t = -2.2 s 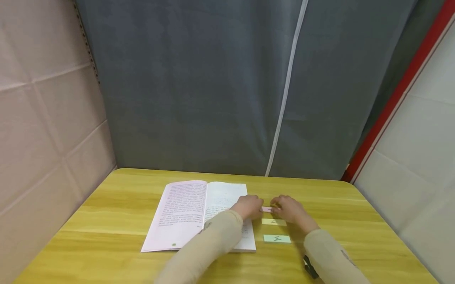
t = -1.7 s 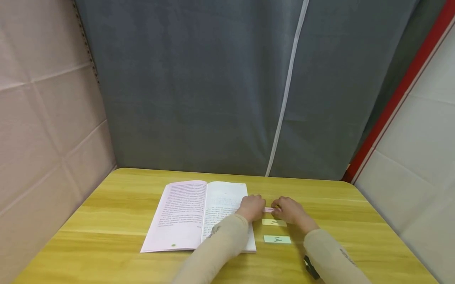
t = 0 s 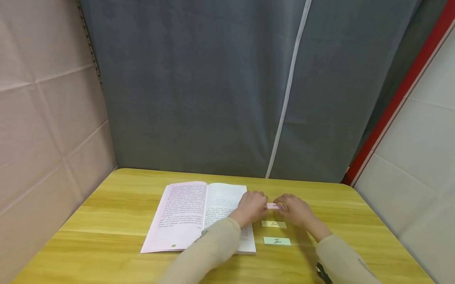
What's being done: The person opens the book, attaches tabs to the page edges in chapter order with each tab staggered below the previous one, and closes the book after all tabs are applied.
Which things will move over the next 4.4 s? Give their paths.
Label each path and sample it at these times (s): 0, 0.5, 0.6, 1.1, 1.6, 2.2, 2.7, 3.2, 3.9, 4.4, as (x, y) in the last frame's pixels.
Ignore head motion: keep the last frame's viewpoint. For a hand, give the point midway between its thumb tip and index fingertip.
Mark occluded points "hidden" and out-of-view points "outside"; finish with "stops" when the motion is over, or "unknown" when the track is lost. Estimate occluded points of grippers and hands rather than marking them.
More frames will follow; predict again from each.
pink sticky tab with a pen mark: (273, 206) (260, 210) (258, 211) (245, 221) (234, 235) (228, 246) (226, 249) (226, 250) (226, 250) (225, 254)
left hand: (264, 209) (251, 214) (249, 215) (237, 225) (224, 239) (217, 251) (215, 253) (216, 254) (216, 256) (216, 259)
right hand: (276, 209) (265, 214) (263, 215) (251, 226) (239, 240) (234, 251) (236, 252) (236, 251) (239, 252) (235, 260)

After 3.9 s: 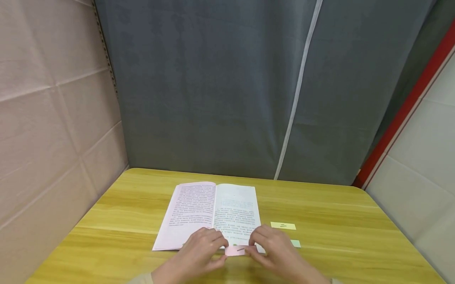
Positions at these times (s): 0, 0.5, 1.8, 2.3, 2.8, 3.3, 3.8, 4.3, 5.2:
pink sticky tab with a pen mark: (235, 250) (235, 253) (235, 255) (234, 255) (233, 254) (232, 255) (232, 258) (240, 246) (256, 221)
pink sticky tab pad: hidden (232, 257) (229, 259) (228, 261) (228, 259) (226, 259) (225, 263) (215, 266) (200, 265)
left hand: (226, 255) (225, 258) (216, 262) (229, 267) (228, 265) (228, 265) (222, 267) (207, 268) (191, 269)
right hand: (248, 252) (245, 260) (241, 266) (241, 260) (238, 260) (237, 264) (239, 265) (250, 250) (266, 223)

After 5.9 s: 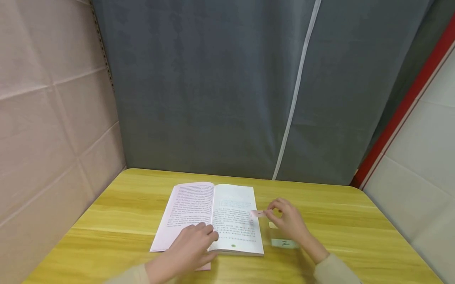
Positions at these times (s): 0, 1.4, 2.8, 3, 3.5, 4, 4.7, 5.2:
pink sticky tab with a pen mark: (259, 213) (258, 195) (259, 197) stops
left hand: (215, 250) (252, 209) (254, 212) (255, 212) (257, 213) (258, 215) (255, 214) (243, 222)
right hand: (267, 214) (263, 195) (266, 198) (267, 199) (269, 200) (269, 200) (269, 195) (268, 192)

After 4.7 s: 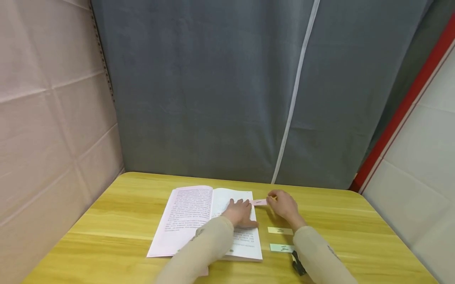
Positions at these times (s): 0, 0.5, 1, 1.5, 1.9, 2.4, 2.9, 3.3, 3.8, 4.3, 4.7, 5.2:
pink sticky tab with a pen mark: (260, 203) (164, 204) stops
left hand: (254, 218) (241, 227) (233, 250) (232, 252) (227, 242) (206, 241) (176, 239) (161, 244) (180, 238) (200, 248) (219, 252) (221, 250)
right hand: (268, 199) (267, 195) (249, 240) (247, 258) (249, 232) (247, 240) (246, 253) (248, 255) stops

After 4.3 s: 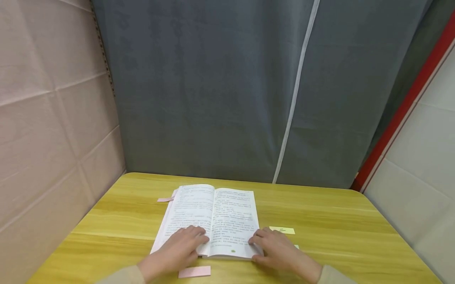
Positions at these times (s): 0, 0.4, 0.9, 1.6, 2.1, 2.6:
left hand: (201, 247) (220, 252) (222, 250) (219, 248) (217, 242) (209, 232)

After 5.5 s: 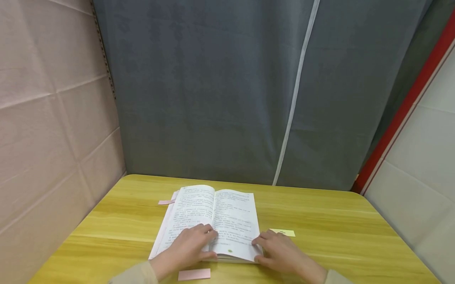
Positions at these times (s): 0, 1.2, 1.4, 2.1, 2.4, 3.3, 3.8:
left hand: (217, 250) (208, 232) (204, 230) (194, 233) (192, 237) (192, 246) (193, 248)
right hand: (254, 254) (254, 256) (254, 255) (253, 255) (253, 256) (252, 251) (238, 231)

